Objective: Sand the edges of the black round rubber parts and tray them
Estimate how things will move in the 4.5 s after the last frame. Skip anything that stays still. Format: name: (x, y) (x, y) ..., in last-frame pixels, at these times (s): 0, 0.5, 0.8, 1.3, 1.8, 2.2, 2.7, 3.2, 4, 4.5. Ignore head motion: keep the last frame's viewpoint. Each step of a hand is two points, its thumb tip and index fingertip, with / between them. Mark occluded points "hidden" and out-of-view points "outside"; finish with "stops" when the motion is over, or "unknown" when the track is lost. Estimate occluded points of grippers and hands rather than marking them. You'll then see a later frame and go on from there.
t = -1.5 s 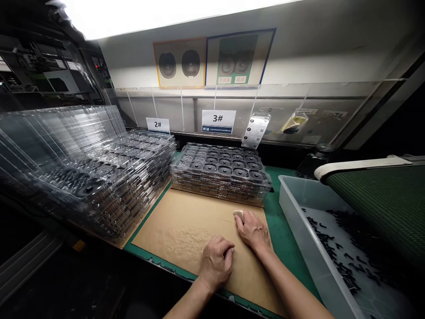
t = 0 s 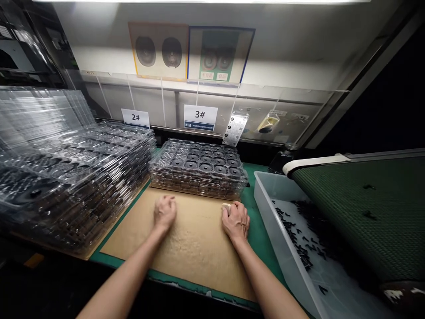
small beige sanding block: (226, 207) (231, 207) (232, 204) (233, 204) (233, 204) (233, 203) (231, 202) stops
left hand: (177, 199)/(175, 197) (156, 186)/(150, 178) (156, 186)/(150, 180) (155, 186)/(151, 183) (155, 187)/(151, 183) (156, 185)/(150, 179) (154, 189)/(146, 172) (154, 189)/(147, 172) (153, 188)/(152, 187) (178, 208)/(175, 203)
right hand: (225, 209)/(228, 210) (229, 208)/(233, 210) (230, 204)/(234, 206) (231, 204)/(235, 208) (231, 205)/(235, 209) (231, 204)/(235, 207) (229, 202)/(232, 207) (229, 203)/(232, 207) (230, 202)/(234, 202) (230, 203)/(234, 202)

